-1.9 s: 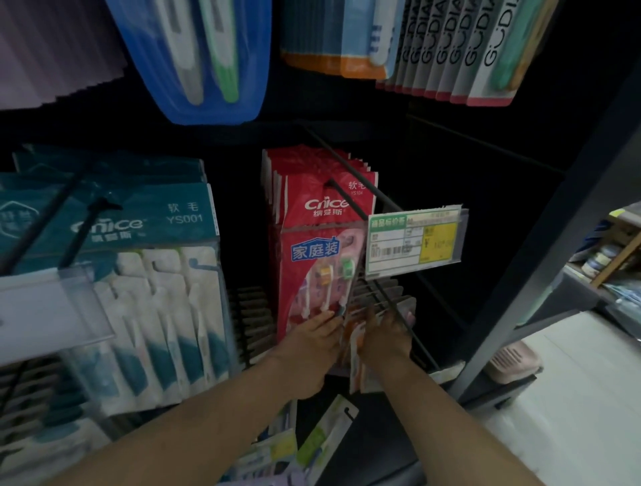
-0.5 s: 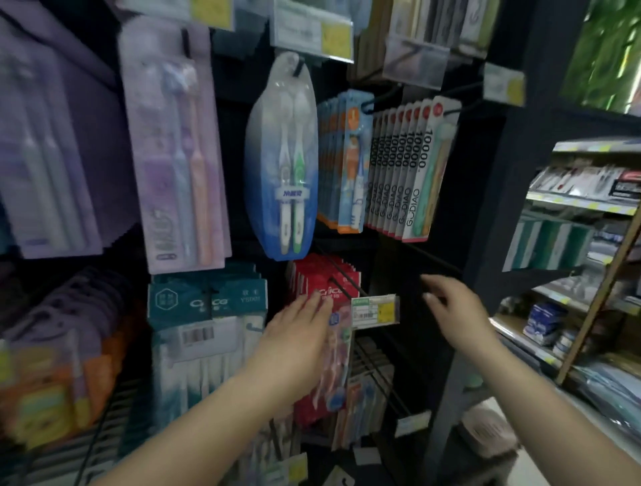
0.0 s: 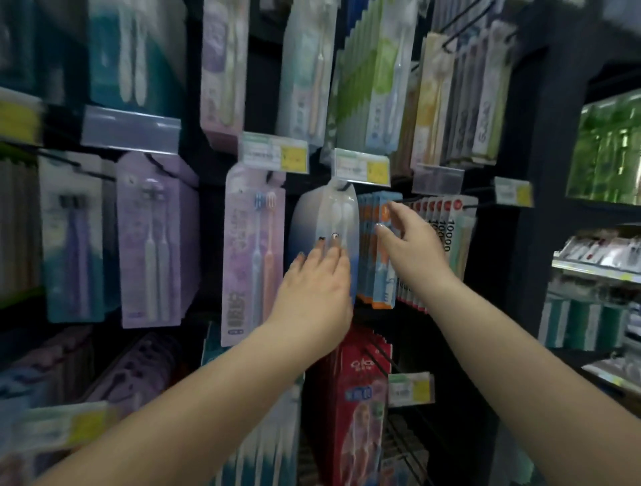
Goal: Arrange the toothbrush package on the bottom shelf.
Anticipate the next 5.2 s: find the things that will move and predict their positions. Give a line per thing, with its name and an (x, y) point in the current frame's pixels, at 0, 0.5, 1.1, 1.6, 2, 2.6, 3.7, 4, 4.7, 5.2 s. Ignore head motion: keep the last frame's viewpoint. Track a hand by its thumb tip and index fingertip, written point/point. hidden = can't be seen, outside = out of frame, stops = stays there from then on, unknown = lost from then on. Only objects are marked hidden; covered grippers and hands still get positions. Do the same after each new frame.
blue oval twin toothbrush package: (330, 228) (346, 258) (344, 264) (335, 261) stops
left hand: (348, 280)/(344, 230) (344, 272)/(348, 222) (333, 272)/(336, 217) (268, 250)/(254, 188) (264, 262)/(250, 194) (157, 222)/(130, 163) (112, 230)/(25, 176) (114, 237)/(31, 181) outside outside
right hand: (374, 221)/(386, 196) (323, 199)/(345, 193) (322, 191)/(359, 187) (288, 208)/(293, 194) (256, 210)/(271, 181) (156, 216)/(146, 165) (98, 232)/(98, 193) (98, 237)/(98, 199) (30, 230)/(25, 184) outside

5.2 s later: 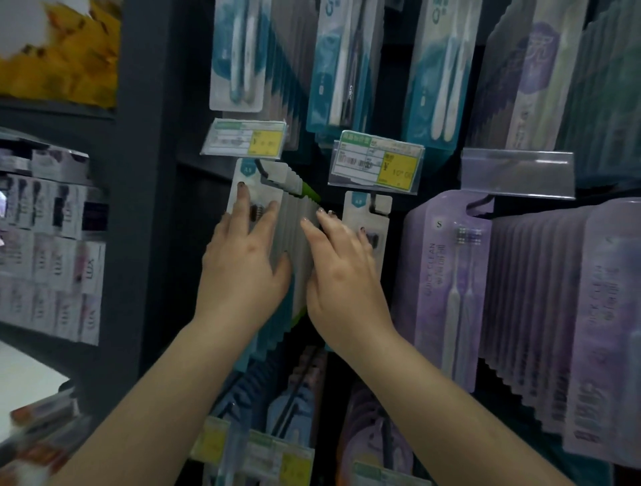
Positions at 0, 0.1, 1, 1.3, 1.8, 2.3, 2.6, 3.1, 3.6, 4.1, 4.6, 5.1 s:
left hand: (289, 248)/(273, 194) (290, 247)/(274, 193) (511, 302)/(501, 243) outside outside outside outside outside outside outside outside outside/(637, 122)
right hand: (320, 271)/(306, 218) (324, 274)/(309, 221) (513, 303)/(502, 246) outside outside outside outside outside outside outside outside outside

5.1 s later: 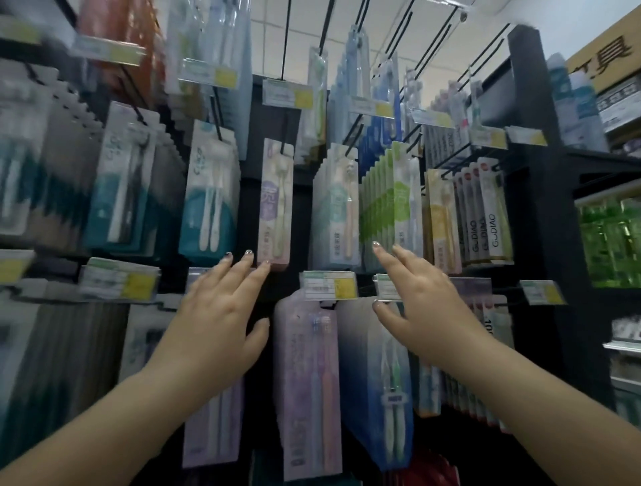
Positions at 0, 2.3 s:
left hand: (271, 315)/(266, 256) (272, 167)/(281, 178)
right hand: (371, 295)/(372, 234) (267, 199)/(276, 203)

